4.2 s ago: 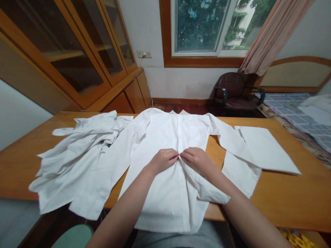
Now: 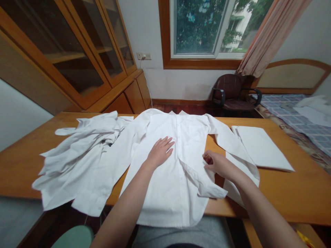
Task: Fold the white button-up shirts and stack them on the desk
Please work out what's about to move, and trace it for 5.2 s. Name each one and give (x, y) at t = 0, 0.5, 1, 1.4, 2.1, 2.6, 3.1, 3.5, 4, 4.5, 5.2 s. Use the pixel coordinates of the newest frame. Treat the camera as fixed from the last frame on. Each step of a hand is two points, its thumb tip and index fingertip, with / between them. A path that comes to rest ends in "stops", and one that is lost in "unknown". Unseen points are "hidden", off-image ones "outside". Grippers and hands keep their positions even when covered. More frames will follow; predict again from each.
white button-up shirt: (177, 158) (178, 158) (178, 158) (179, 157) (179, 158) (179, 154) (179, 148) (179, 149) stops
right hand: (207, 167)/(204, 160) (239, 192)/(242, 191) (216, 151)/(213, 144) (224, 154)/(220, 150) (194, 154)/(190, 147) (183, 149)/(182, 140) (183, 143)/(182, 135) (186, 144)/(184, 137) (186, 167)/(183, 163) (186, 166)/(185, 169) (187, 166)/(186, 169)

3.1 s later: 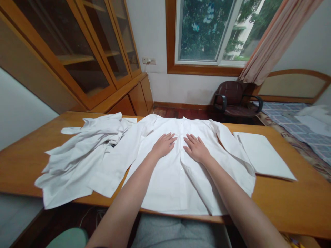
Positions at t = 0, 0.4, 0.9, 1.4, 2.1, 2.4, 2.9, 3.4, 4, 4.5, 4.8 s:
left hand: (173, 143)/(177, 139) (170, 151)/(175, 145) (170, 152)/(174, 147) (176, 163)/(179, 164) (182, 173)/(182, 174) (181, 173)/(182, 173) (182, 173)/(181, 174) (183, 173)/(181, 174) (182, 171)/(183, 171) (182, 172)/(180, 173) (181, 173)/(179, 175)
right hand: (185, 147)/(185, 138) (188, 148)/(186, 141) (188, 171)/(185, 167) (188, 170)/(187, 173) (189, 170)/(187, 173) (190, 170)/(188, 173) (188, 171)/(185, 174) stops

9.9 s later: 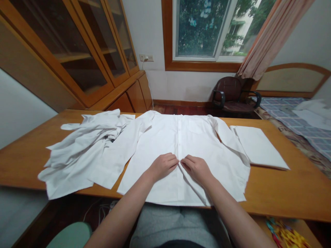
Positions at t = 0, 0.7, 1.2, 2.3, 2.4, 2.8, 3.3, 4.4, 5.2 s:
left hand: (178, 164)/(178, 165) (178, 164)/(178, 165) (177, 164)/(178, 165) (177, 165)/(178, 166) (176, 164)/(178, 166) (172, 166)/(179, 168) (172, 162)/(177, 166) (177, 161)/(179, 153) (176, 165)/(182, 157)
right hand: (182, 163)/(182, 163) (183, 163)/(183, 165) (183, 163)/(183, 165) (182, 164)/(182, 165) (182, 164)/(182, 165) (182, 166)/(181, 165) (180, 174)/(183, 171) (176, 188)/(183, 179) (195, 162)/(193, 157)

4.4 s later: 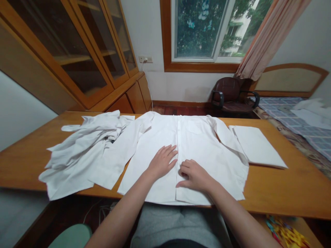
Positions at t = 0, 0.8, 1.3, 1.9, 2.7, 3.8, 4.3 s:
white button-up shirt: (179, 148) (179, 150) (179, 153) (179, 153) (179, 162) stops
left hand: (176, 161)/(179, 153) (176, 165)/(181, 157) (174, 171)/(178, 160) (156, 141)/(156, 136) (153, 157)/(152, 150) (171, 132)/(170, 126) (169, 126)/(165, 120)
right hand: (176, 188)/(182, 178) (195, 161)/(193, 157) (195, 167)/(193, 163) (196, 140)/(196, 136) (200, 155)/(199, 149) (189, 132)/(189, 127) (187, 126)/(190, 121)

